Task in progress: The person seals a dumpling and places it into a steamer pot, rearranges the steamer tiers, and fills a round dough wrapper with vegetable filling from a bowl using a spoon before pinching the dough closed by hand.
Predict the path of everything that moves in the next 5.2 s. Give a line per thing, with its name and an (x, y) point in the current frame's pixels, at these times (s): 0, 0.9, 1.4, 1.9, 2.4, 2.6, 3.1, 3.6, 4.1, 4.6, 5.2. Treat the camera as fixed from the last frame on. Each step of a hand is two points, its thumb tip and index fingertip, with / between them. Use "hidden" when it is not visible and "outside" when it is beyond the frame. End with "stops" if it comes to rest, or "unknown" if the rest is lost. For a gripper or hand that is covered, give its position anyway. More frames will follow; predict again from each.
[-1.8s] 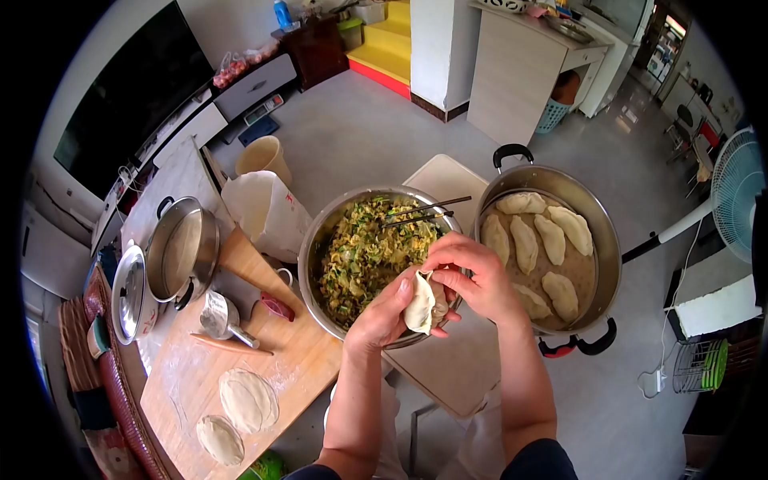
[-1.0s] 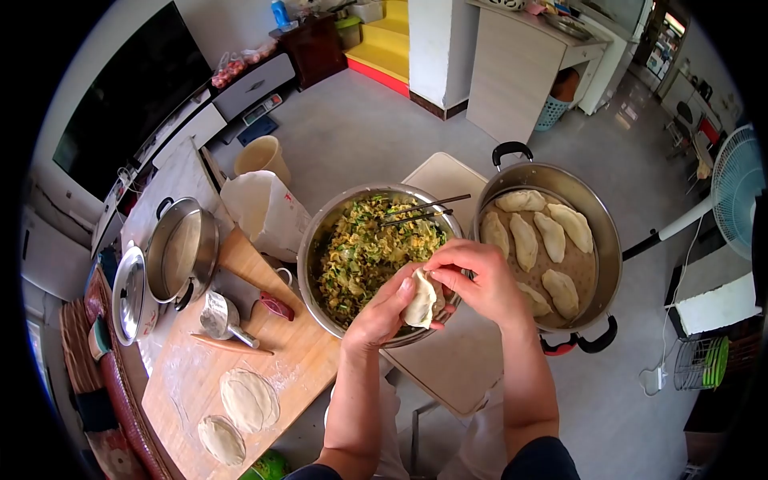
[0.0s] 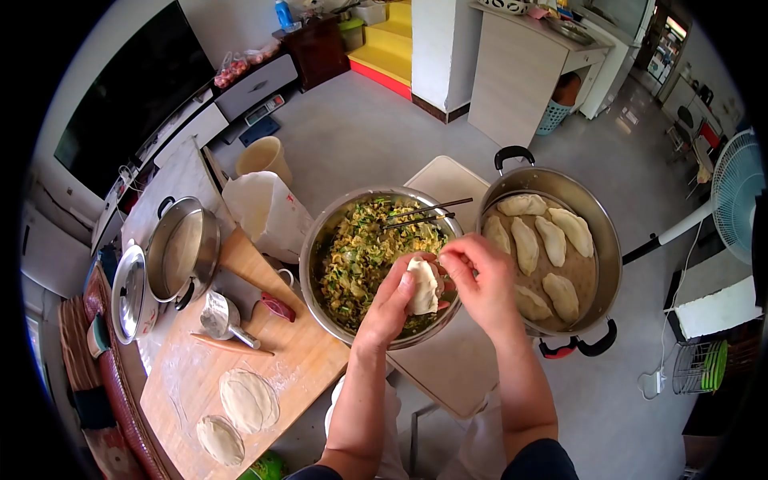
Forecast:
pleated dumpling: (422, 286) (395, 268) (386, 266) (382, 266) (387, 265) (389, 265) (388, 265) (393, 268) (396, 270) (393, 268) (389, 269)
left hand: (411, 270)/(430, 255) (356, 258)/(395, 232) (358, 269)/(384, 235) (358, 269)/(374, 236) (356, 270)/(377, 234) (359, 271)/(380, 235) (358, 273)/(380, 238) (370, 273)/(390, 241) (378, 276)/(395, 241) (354, 269)/(380, 234) (365, 275)/(378, 232)
right hand: (445, 256)/(449, 252) (428, 283)/(442, 275) (412, 279)/(419, 270) (405, 284)/(414, 270) (410, 279)/(417, 266) (412, 279)/(418, 266) (412, 276)/(421, 261) (415, 271)/(422, 263) (420, 271)/(425, 263) (436, 265)/(437, 252) (418, 274)/(424, 264)

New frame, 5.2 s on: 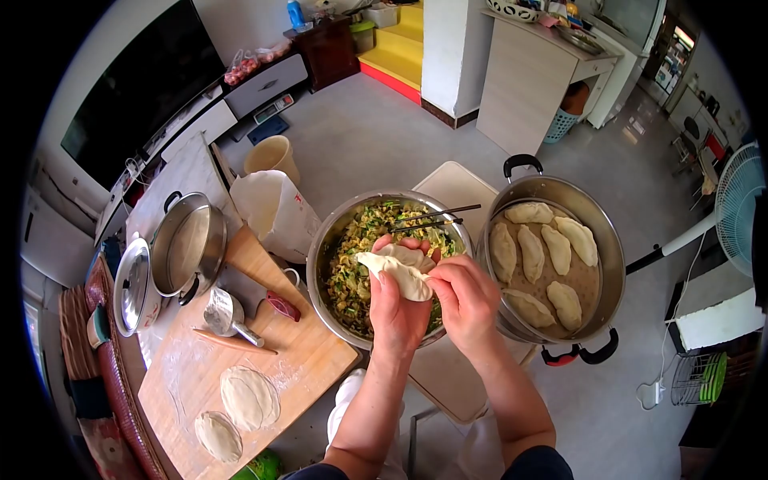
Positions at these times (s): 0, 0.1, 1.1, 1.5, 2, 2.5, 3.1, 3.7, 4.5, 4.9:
pleated dumpling: (400, 272) (400, 271) (403, 275) (404, 274) (398, 276) (398, 278) (408, 279) (413, 280) (425, 285) (432, 290)
left hand: (376, 277)/(390, 235) (376, 277)/(389, 236) (363, 283)/(393, 241) (373, 278)/(411, 235) (354, 275)/(387, 239) (357, 278)/(387, 240) (373, 285)/(410, 247) (381, 283)/(422, 247) (399, 289)/(440, 250) (420, 294)/(447, 252)
right hand: (428, 278)/(434, 269) (429, 280)/(435, 270) (399, 295)/(427, 242) (412, 292)/(422, 261) (420, 285)/(427, 268) (420, 283)/(429, 269) (424, 283)/(429, 269) (426, 277)/(435, 262) (433, 276)/(434, 264) (435, 273)/(433, 265)

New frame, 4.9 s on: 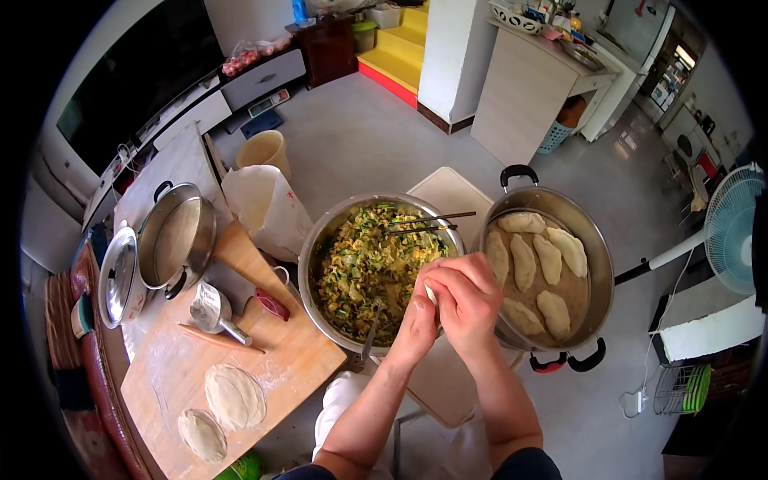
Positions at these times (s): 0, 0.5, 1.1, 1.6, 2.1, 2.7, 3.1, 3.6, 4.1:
pleated dumpling: (431, 295) (393, 277) (385, 278) (389, 280) (396, 282) (398, 281) (397, 285) (394, 284) (404, 287)
left hand: (421, 300)/(446, 258) (335, 272)/(386, 241) (327, 277)/(375, 241) (329, 284)/(380, 244) (345, 288)/(397, 249) (350, 287)/(401, 250) (351, 284)/(404, 256) (337, 270)/(376, 256) (340, 291)/(405, 260)
right hand: (435, 279)/(434, 271) (437, 284)/(444, 273) (417, 291)/(421, 275) (415, 294)/(422, 278) (417, 289)/(424, 276) (418, 286)/(427, 274) (414, 298)/(421, 275) (427, 309)/(436, 294) (420, 311)/(429, 289)

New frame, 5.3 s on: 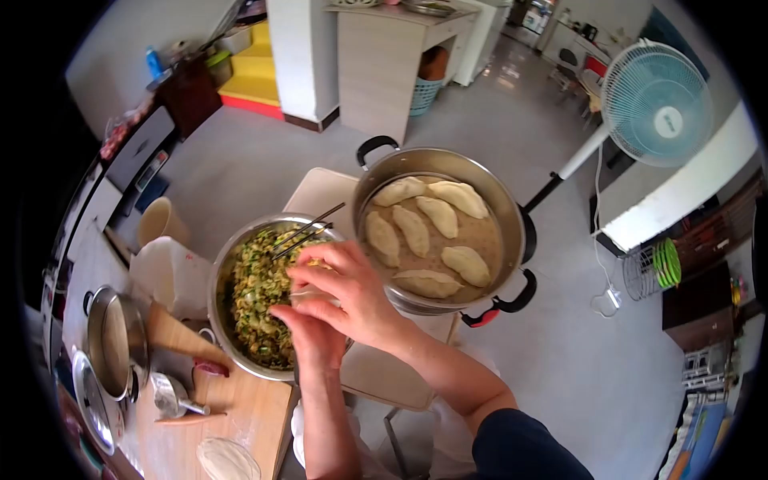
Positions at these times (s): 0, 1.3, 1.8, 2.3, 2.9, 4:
pleated dumpling: (307, 294) (477, 242) (480, 242) (477, 238) (499, 234) (499, 234)
steel steamer tier with black handles: (437, 228) (437, 228) (437, 228) (437, 228) (437, 228) (471, 210)
left hand: (263, 310)/(313, 262) (228, 307)/(245, 262) (228, 305)/(243, 264) (228, 301)/(241, 266) (235, 294)/(245, 265) (394, 205)/(367, 186)
right hand: (304, 302)/(301, 267) (474, 240)/(478, 227) (475, 231)/(482, 227) (479, 251)/(484, 235) (505, 206)/(511, 194) (537, 243)/(530, 241)

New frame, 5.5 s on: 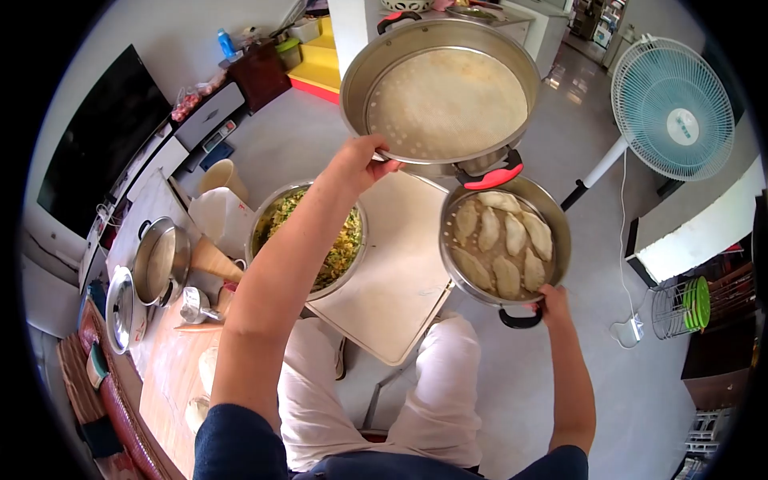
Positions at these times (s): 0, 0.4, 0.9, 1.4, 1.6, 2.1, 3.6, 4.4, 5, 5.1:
steel steamer tier with black handles: (504, 240) (444, 237) (438, 242) (425, 272) stops
steel steamer tier with red handles: (440, 96) (419, 130) (421, 154) (439, 200) (435, 209) (429, 214) (438, 212) stops
round dough wrapper: (209, 370) (209, 370) (209, 370) (209, 370) (209, 370) (209, 370) (209, 370) (217, 375) (204, 382) (199, 387)
left hand: (385, 141)/(390, 148) (363, 173)/(366, 180) (373, 196)/(374, 200) (397, 241)/(394, 230) (400, 250)/(386, 236) (390, 251)/(377, 251) (226, 337)/(225, 330) (204, 369)/(201, 365) (197, 382)/(196, 378) (195, 381)/(195, 374)
right hand: (540, 285)/(534, 284) (482, 266)/(479, 264) (473, 266)/(471, 262) (518, 218)/(508, 220) (494, 237)/(494, 233) (492, 245)/(488, 244) (538, 240)/(542, 227) (354, 293)/(344, 286) (230, 380)/(231, 380) (226, 375)/(231, 378)

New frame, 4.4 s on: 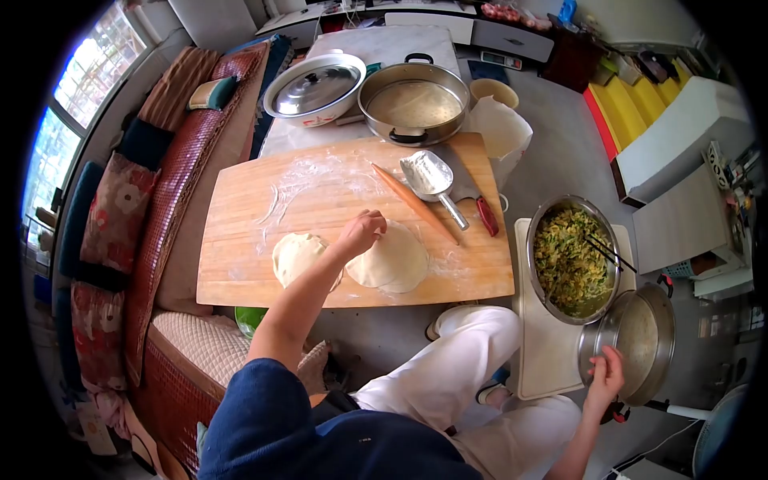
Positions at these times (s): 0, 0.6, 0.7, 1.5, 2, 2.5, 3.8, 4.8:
round dough wrapper: (386, 257) (386, 261) (392, 269) (567, 251) (568, 233) (553, 230) (546, 223) (567, 241)
metal spoon: (550, 288) (550, 288) (550, 288) (550, 288) (541, 283) (591, 295) (567, 271) (582, 254)
left hand: (378, 237)/(381, 231) (375, 251)/(379, 246) (394, 260)/(400, 254) (538, 232)/(560, 224) (541, 214)/(560, 208) (529, 212)/(546, 207) (517, 202)/(540, 199) (543, 215)/(568, 219)
right hand: (602, 359)/(603, 348) (444, 306)/(433, 299) (438, 293)/(420, 287) (594, 285)/(596, 272) (555, 291)/(554, 280) (595, 288)/(591, 288) (587, 284)/(581, 276) (587, 281)/(590, 267)

